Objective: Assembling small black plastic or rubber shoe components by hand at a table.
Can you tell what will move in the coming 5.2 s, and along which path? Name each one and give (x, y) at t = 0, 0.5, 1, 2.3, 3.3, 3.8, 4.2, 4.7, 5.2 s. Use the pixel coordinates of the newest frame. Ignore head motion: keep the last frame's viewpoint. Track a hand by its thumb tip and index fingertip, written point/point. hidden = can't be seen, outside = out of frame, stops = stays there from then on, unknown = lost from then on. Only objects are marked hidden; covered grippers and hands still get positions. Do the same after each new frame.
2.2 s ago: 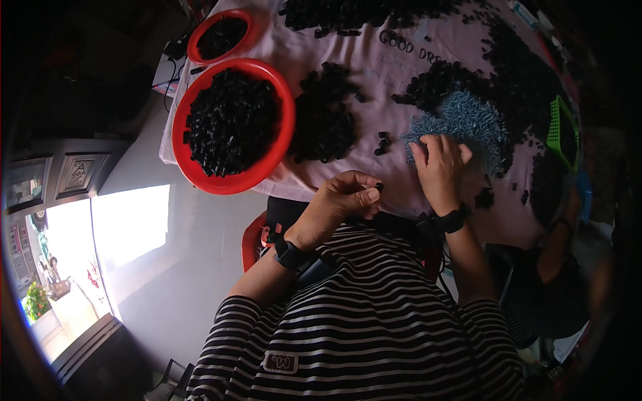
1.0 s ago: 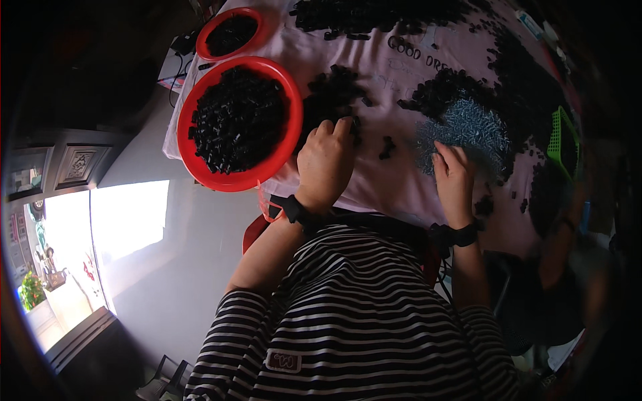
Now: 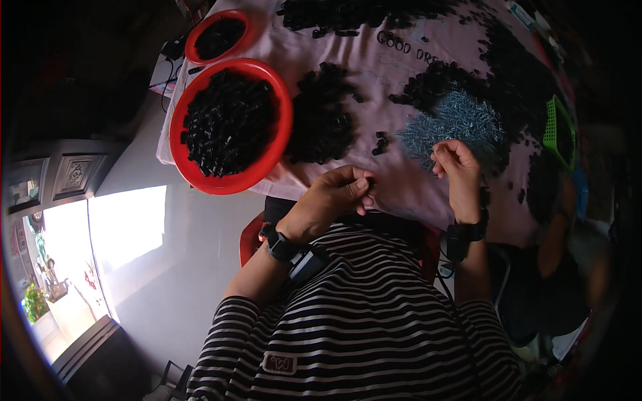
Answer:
small black plastic housing: (370, 182) (379, 184) (379, 179) (383, 185) (378, 185) (379, 190) (377, 189) (379, 181) (379, 182)
tiny silver-blue metal spring: (433, 151) (389, 179) (388, 177) (386, 184) (379, 183) hidden hidden hidden hidden
small black plastic cap: (377, 151) (377, 151) (377, 151) (377, 151) (377, 151) (376, 151) (386, 157) (391, 168) (398, 181)
left hand: (364, 180)/(375, 178) (373, 182)/(384, 176) (372, 181)/(383, 177) (380, 189)/(382, 181) (377, 191)/(379, 183) (377, 196)/(378, 187) (375, 196)/(378, 189) (375, 188)/(379, 184) (374, 188)/(379, 183)
right hand: (438, 147)/(432, 145) (397, 177)/(393, 169) (396, 181)/(393, 173) (393, 183)/(394, 177) (386, 182)/(384, 177) (385, 156)/(380, 146) (389, 161)/(389, 153) (405, 175)/(401, 166) (398, 185)/(395, 172)

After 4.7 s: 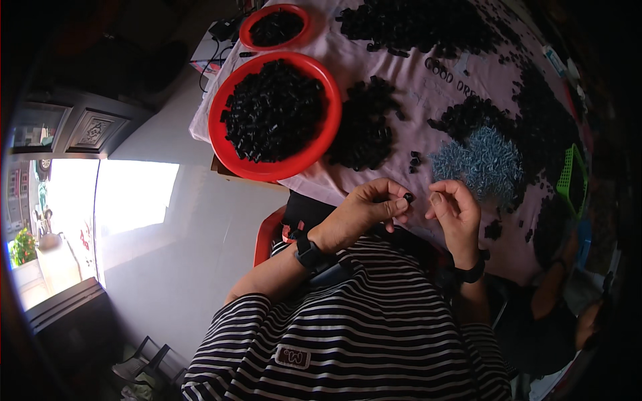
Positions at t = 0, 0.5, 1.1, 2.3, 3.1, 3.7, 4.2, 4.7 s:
small black plastic housing: (408, 197) (408, 198) (411, 202) hidden hidden (409, 215) (410, 211) (404, 219)
small black plastic cap: (421, 187) (427, 199) (424, 196) hidden hidden hidden (415, 207) hidden
left hand: (404, 202)/(407, 200) (403, 203)/(407, 199) (409, 209)/(409, 202) (408, 205)/(409, 207) (408, 208)/(404, 220) stops
right hand: (432, 196)/(430, 187) (425, 203)/(424, 191) (425, 200)/(426, 187) (403, 221)/(411, 195) (404, 223)/(412, 212) (402, 221)/(411, 207) (405, 222)/(416, 197) (398, 225)/(409, 208)

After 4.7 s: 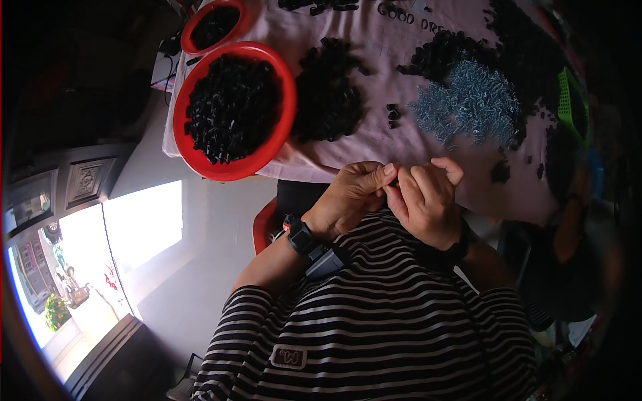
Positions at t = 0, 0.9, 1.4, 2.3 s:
small black plastic housing: (394, 180) (380, 166) (376, 164) (370, 154)
left hand: (388, 163)/(395, 180) (366, 157)/(386, 162) (356, 148)/(385, 164) (349, 139)/(377, 148)
right hand: (390, 188)/(396, 168) (427, 136)/(429, 134) (422, 134)/(429, 133) (427, 137)/(430, 135)

